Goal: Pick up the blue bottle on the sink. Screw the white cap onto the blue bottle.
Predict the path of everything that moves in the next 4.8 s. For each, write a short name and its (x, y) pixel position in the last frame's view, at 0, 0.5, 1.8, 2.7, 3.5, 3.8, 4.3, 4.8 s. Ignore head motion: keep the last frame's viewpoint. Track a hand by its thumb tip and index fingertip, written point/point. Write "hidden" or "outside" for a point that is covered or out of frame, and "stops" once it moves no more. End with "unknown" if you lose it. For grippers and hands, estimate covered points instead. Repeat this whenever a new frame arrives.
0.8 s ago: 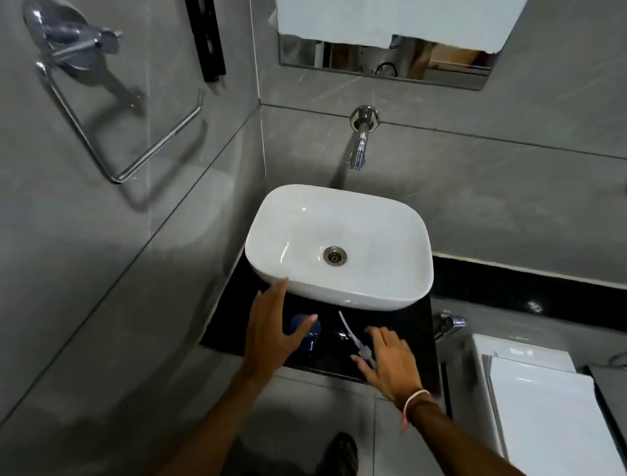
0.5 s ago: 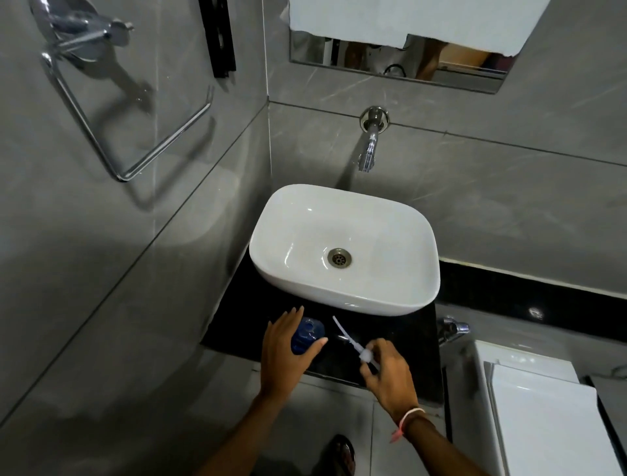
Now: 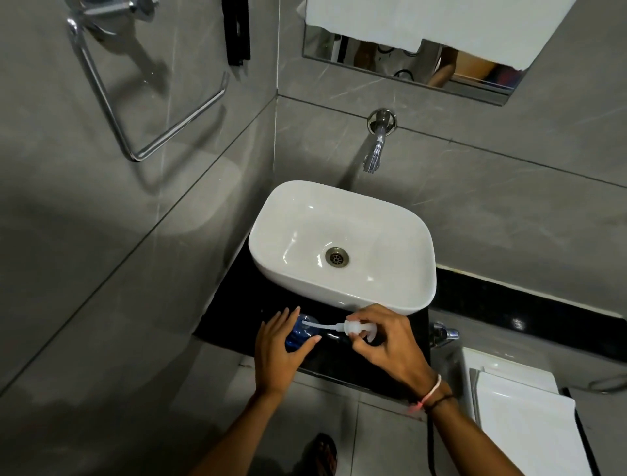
white pump cap with tube: (353, 328) (309, 318) (304, 317) (304, 316) (304, 316) (304, 316) (300, 314) (305, 316)
left hand: (318, 337)/(298, 309) (317, 339)/(295, 311) (311, 343)/(293, 317) (311, 346)/(292, 318) (312, 344)/(295, 312) (311, 342)/(295, 314) (316, 338)/(296, 314) (305, 346)/(296, 311)
right hand: (354, 337)/(348, 322) (314, 319)/(304, 308) (303, 333)/(307, 308) (301, 328)/(301, 309) (296, 325)/(296, 305) (297, 326)/(294, 307) (297, 319)/(290, 311) (293, 346)/(315, 340)

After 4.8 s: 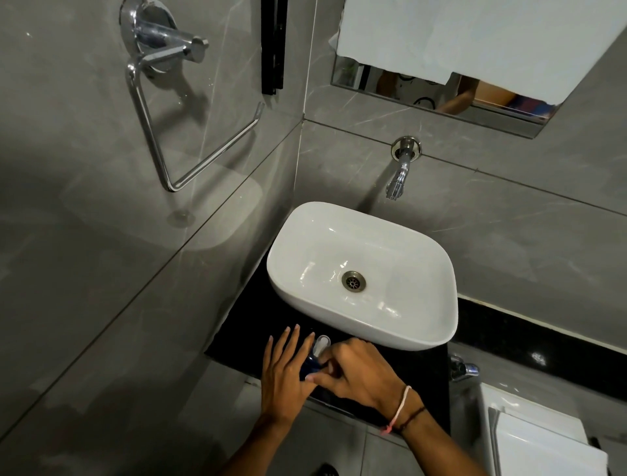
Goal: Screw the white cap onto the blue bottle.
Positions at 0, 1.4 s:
right hand: (308, 377)/(331, 372) (323, 348)/(331, 316)

